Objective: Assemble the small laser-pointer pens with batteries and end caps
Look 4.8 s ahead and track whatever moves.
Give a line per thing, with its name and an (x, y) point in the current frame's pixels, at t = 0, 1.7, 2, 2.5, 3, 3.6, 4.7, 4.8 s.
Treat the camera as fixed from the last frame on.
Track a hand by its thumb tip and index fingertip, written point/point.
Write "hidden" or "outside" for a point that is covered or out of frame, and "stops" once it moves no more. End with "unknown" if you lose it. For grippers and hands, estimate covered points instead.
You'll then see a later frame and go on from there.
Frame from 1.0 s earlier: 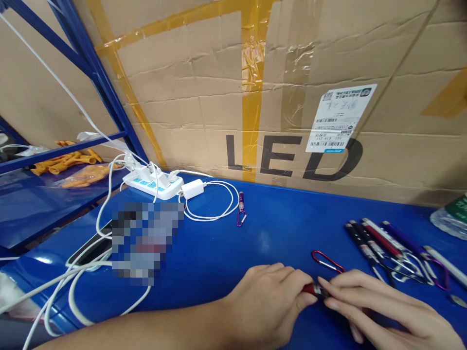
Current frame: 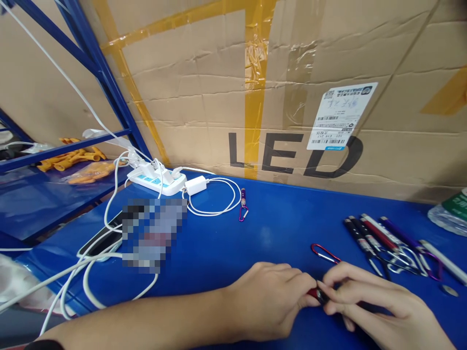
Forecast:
red laser-pointer pen with silver end: (315, 293) (314, 283) (309, 281) (315, 291) (317, 293) (318, 290) (313, 282) (314, 285)
left hand: (312, 298)/(310, 299) (314, 286)/(310, 286) (310, 287)/(313, 276) (310, 296)/(308, 296) (302, 290)/(307, 299) (305, 287)/(324, 282) (307, 283)/(313, 281) (309, 287)/(315, 285)

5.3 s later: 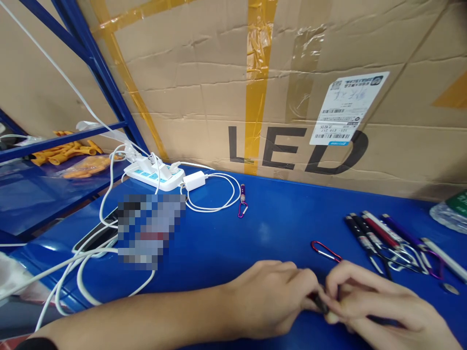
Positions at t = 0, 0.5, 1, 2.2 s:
red laser-pointer pen with silver end: (316, 299) (317, 288) (314, 279) (312, 286)
left hand: (307, 299)/(311, 298) (319, 296)/(320, 282) (313, 282)/(320, 280) (311, 294)/(310, 289)
right hand: (325, 303)/(332, 330) (325, 291)/(321, 283) (327, 291)/(322, 279) (322, 292)/(329, 315)

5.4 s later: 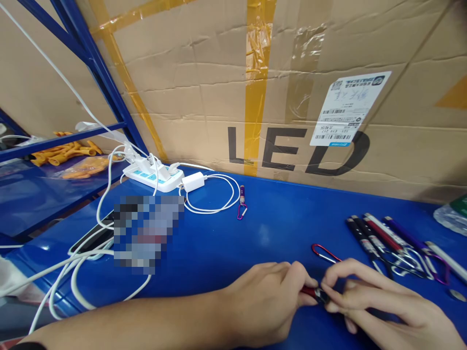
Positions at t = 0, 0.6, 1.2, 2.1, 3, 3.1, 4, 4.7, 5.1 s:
red laser-pointer pen with silver end: (312, 292) (319, 298) (318, 293) (324, 312) (317, 295) (317, 293) (313, 289) (313, 296) (319, 304)
left hand: (305, 298)/(311, 294) (304, 299)/(306, 301) (306, 294)/(308, 297) (304, 303)/(316, 305) (312, 296)/(316, 294) (309, 292)/(314, 293) (305, 292)/(316, 290) (305, 300)/(308, 305) (307, 300)/(307, 306)
right hand: (324, 297)/(329, 320) (317, 299)/(348, 335) (314, 293)/(341, 321) (316, 310)/(348, 335) (315, 288)/(349, 324) (315, 292)/(339, 315) (329, 299)/(328, 316) (329, 306)/(332, 324) (324, 306)/(332, 328)

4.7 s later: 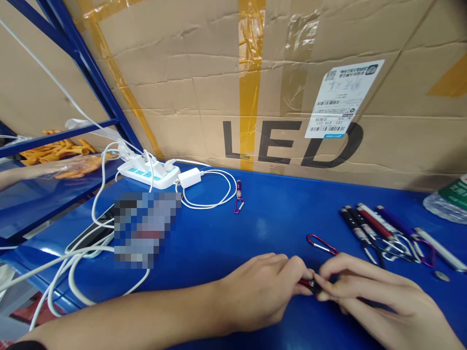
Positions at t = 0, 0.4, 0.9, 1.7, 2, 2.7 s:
red laser-pointer pen with silver end: (307, 283) (313, 289) (320, 292) (317, 286) (314, 286) (309, 276)
left hand: (299, 287)/(302, 291) (301, 287)/(301, 292) (311, 288)/(311, 288) (293, 284)/(310, 282) (301, 285)/(310, 284) (299, 277)/(307, 277)
right hand: (322, 291)/(325, 308) (317, 291)/(324, 311) (311, 286)/(349, 319) (308, 281)/(340, 310) (307, 284)/(336, 310) (311, 284)/(312, 272)

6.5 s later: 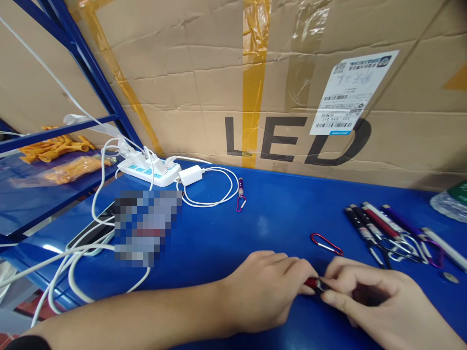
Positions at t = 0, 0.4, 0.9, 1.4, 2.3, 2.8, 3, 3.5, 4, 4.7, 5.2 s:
red laser-pointer pen with silver end: (314, 283) (318, 286) (313, 272) (309, 273) (304, 260) (306, 271) (310, 276) (315, 284) (308, 274) (314, 275) (313, 272)
left hand: (306, 284)/(308, 288) (304, 285)/(304, 286) (314, 280)/(315, 270) (309, 278)/(317, 274) (304, 264)/(313, 261) (299, 269)/(307, 275) (302, 274)/(304, 284) (308, 282)/(304, 291) (311, 280)/(314, 270) (307, 280)/(311, 282) (307, 279)/(314, 274)
right hand: (312, 284)/(348, 317) (313, 282)/(350, 315) (313, 268)/(346, 298) (307, 274)/(336, 289) (319, 271)/(316, 256) (329, 280)/(326, 291) (331, 283)/(328, 300) (317, 292)/(353, 318) (313, 279)/(340, 298) (313, 274)/(334, 300) (339, 268)/(316, 262)

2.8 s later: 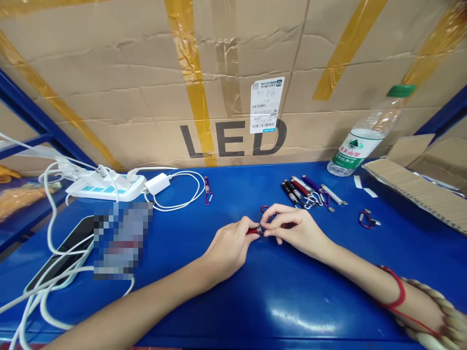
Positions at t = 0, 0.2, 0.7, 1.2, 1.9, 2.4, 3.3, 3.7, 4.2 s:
red laser-pointer pen with silver end: (255, 230) (256, 233) (260, 236) (255, 232) (258, 231) (259, 230) (252, 224) (244, 219) (250, 224)
left hand: (252, 232)/(257, 234) (254, 234)/(255, 240) (258, 238)/(256, 244) (258, 235)/(260, 228) (255, 236)/(259, 236) (256, 235)/(260, 231) (249, 229)/(253, 226) (243, 222)/(250, 226) (251, 228)/(256, 228)
right hand: (263, 229)/(265, 237) (264, 230)/(266, 242) (256, 238)/(279, 246) (254, 232)/(273, 239) (254, 228)/(271, 242) (271, 222)/(261, 223) (259, 225)/(252, 222) (248, 220)/(245, 222) (258, 224)/(255, 224)

